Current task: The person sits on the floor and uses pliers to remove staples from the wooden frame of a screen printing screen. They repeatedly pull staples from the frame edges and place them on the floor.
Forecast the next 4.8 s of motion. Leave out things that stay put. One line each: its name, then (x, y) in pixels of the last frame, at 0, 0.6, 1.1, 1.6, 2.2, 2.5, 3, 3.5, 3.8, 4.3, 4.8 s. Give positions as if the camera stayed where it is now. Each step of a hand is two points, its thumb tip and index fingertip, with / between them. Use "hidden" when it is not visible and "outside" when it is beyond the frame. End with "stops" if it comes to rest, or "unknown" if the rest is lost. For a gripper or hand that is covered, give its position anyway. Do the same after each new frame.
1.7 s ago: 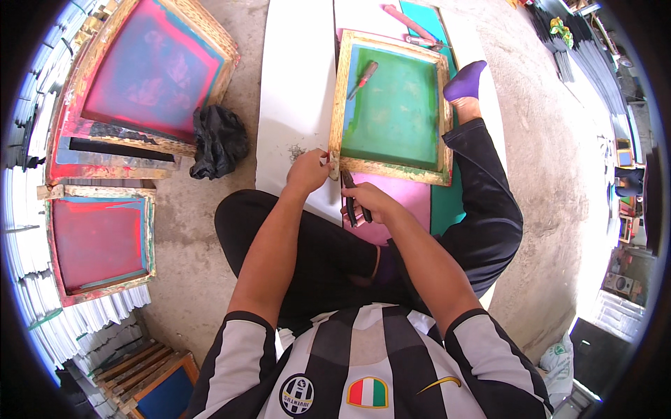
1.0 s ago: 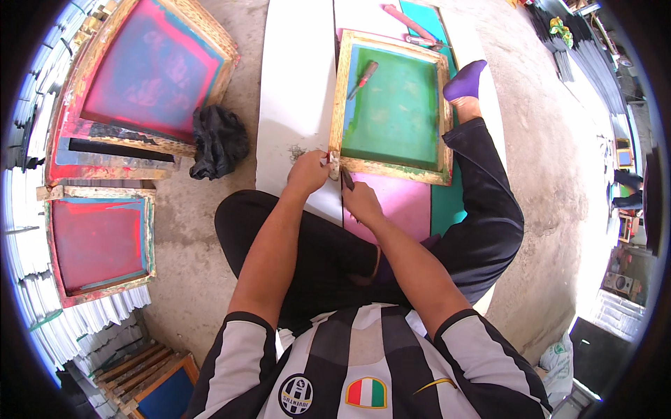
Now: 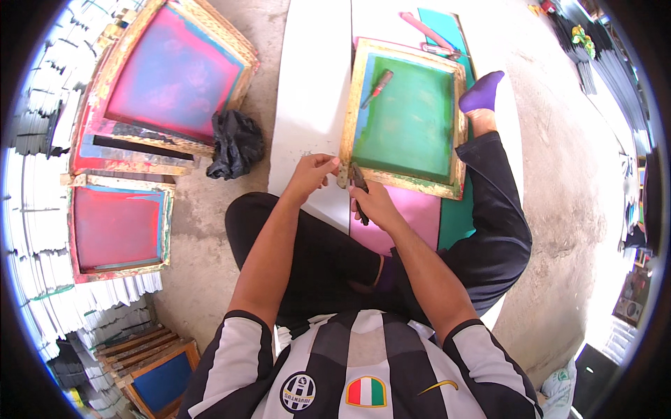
black-handled pliers: (360, 188) (321, 184) (373, 195) (380, 192) (385, 189) (387, 186) (393, 184) (388, 189) stops
left hand: (339, 161)/(337, 163) (312, 152)/(309, 160) (329, 160)/(324, 162) (338, 159)/(332, 163) (343, 156)/(339, 162) (346, 157)/(342, 160) (348, 156)/(344, 161) (351, 157)/(345, 160) stops
right hand: (352, 189)/(354, 196) (311, 185)/(313, 190) (363, 192)/(367, 201) (366, 191)/(378, 200) (372, 187)/(385, 199) (374, 186)/(388, 197) (379, 184)/(396, 190) (378, 191)/(389, 197) (381, 190)/(394, 193) (381, 185)/(395, 190) (378, 188)/(390, 195)

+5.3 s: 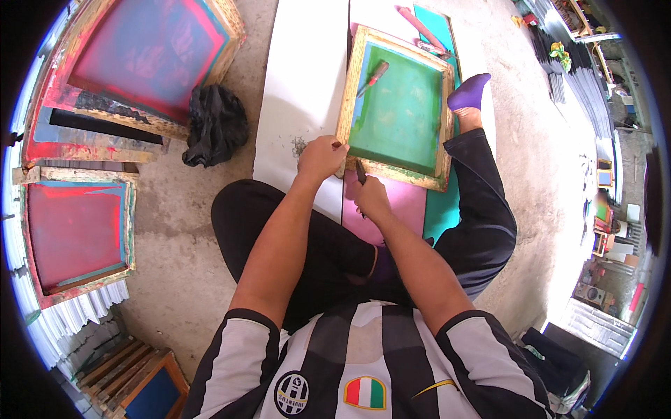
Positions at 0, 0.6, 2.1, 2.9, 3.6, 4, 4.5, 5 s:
black-handled pliers: (363, 180) (368, 190) (360, 198) (352, 183) stops
left hand: (347, 147)/(336, 149) (347, 161)/(344, 158) (339, 159)/(340, 156) (333, 154)/(333, 146) (341, 150)/(344, 145) (337, 150)/(338, 143) stops
right hand: (357, 184)/(359, 191) (361, 195)/(364, 198) (355, 204)/(355, 203) (348, 184)/(350, 192) (350, 184)/(352, 187) (353, 183)/(353, 184) (347, 182)/(348, 187) (344, 191)/(342, 189)

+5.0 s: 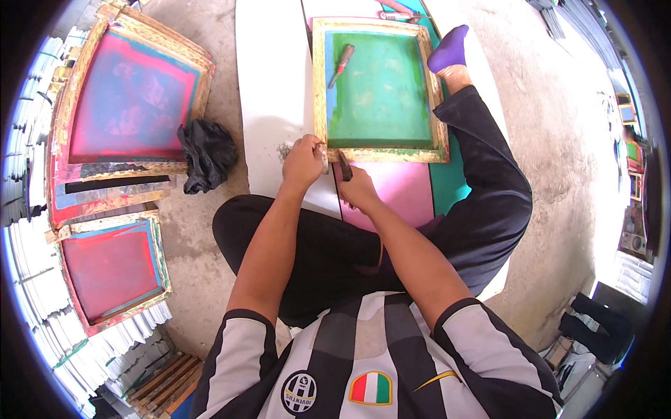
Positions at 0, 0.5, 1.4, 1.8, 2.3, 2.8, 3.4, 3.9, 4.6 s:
black-handled pliers: (347, 173) (337, 178) (349, 175) (353, 172) (351, 171) (347, 174) (299, 178) (352, 170) (371, 163)
left hand: (321, 149)/(315, 141) (323, 159)/(321, 156) (304, 150)/(295, 154) (307, 147)/(300, 151) (311, 147)/(303, 151) (309, 146)/(301, 151) (291, 144)/(293, 155) (297, 140)/(288, 153) (307, 134)/(298, 147)
right hand: (342, 184)/(342, 182) (332, 188)/(332, 187) (337, 171)/(343, 182) (345, 172)/(349, 177) (348, 181)/(348, 181) (342, 186)/(343, 184) (289, 179)/(292, 185) (344, 175)/(351, 179) (367, 169)/(377, 170)

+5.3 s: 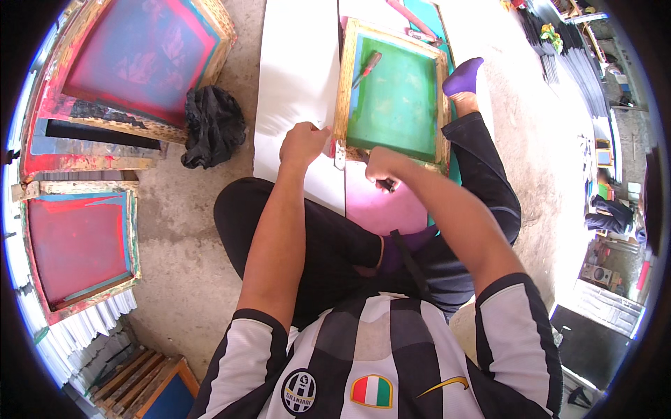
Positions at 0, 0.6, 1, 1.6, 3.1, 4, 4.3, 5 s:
black-handled pliers: (379, 173) (363, 169) (360, 170) (359, 173) (364, 170) (358, 168) (355, 168) (325, 162)
left hand: (330, 129)/(314, 138) (333, 130)/(314, 138) (329, 132)/(311, 140) (327, 135)/(310, 142) (313, 135)/(299, 142) (337, 148)/(327, 148) (335, 148)/(326, 148) (312, 132)/(313, 142)
right hand: (375, 178)/(376, 179) (365, 176)/(366, 169) (364, 179)/(364, 170) (358, 182)/(361, 174) (360, 174)/(363, 179) (357, 173)/(361, 172) (355, 177)/(358, 173) (322, 174)/(322, 176)

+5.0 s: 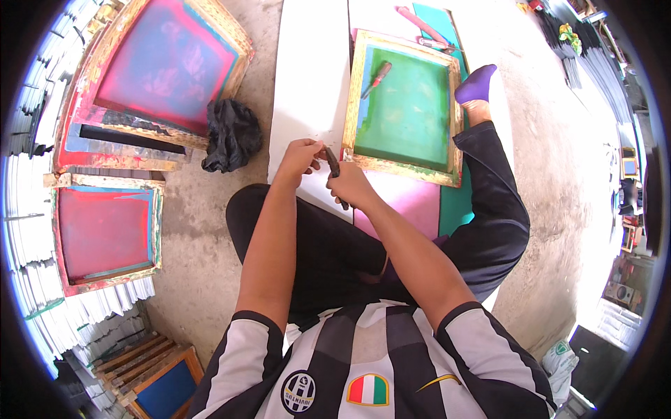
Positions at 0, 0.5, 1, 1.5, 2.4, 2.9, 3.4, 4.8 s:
black-handled pliers: (334, 171) (338, 179) (373, 181) (371, 177) (365, 182) (348, 174) (355, 185) (363, 186)
left hand: (322, 142)/(324, 152) (301, 141)/(296, 149) (330, 147)/(319, 153) (335, 146)/(322, 153) (335, 145)/(326, 152) (337, 146)/(336, 152) (313, 144)/(305, 149) (327, 139)/(314, 146)
right hand: (331, 182)/(332, 184) (327, 183)/(330, 188) (376, 188)/(376, 188) (373, 187)/(373, 185) (365, 187)/(367, 185) (347, 184)/(346, 185) (344, 190)/(347, 193) (353, 186)/(357, 192)

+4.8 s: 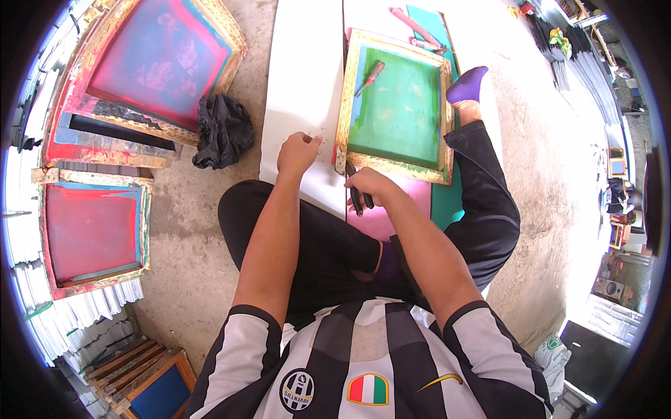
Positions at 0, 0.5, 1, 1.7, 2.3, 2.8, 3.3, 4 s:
black-handled pliers: (355, 183) (362, 181) (348, 182) (346, 188) (348, 184) (348, 182) (337, 170) (315, 172)
right hand: (346, 183)/(349, 189) (355, 183)/(359, 187) (347, 189)/(348, 175) (342, 188)/(339, 192) (339, 187)/(337, 194) (348, 187)/(354, 187) (332, 181)/(338, 174) (305, 169)/(301, 180)

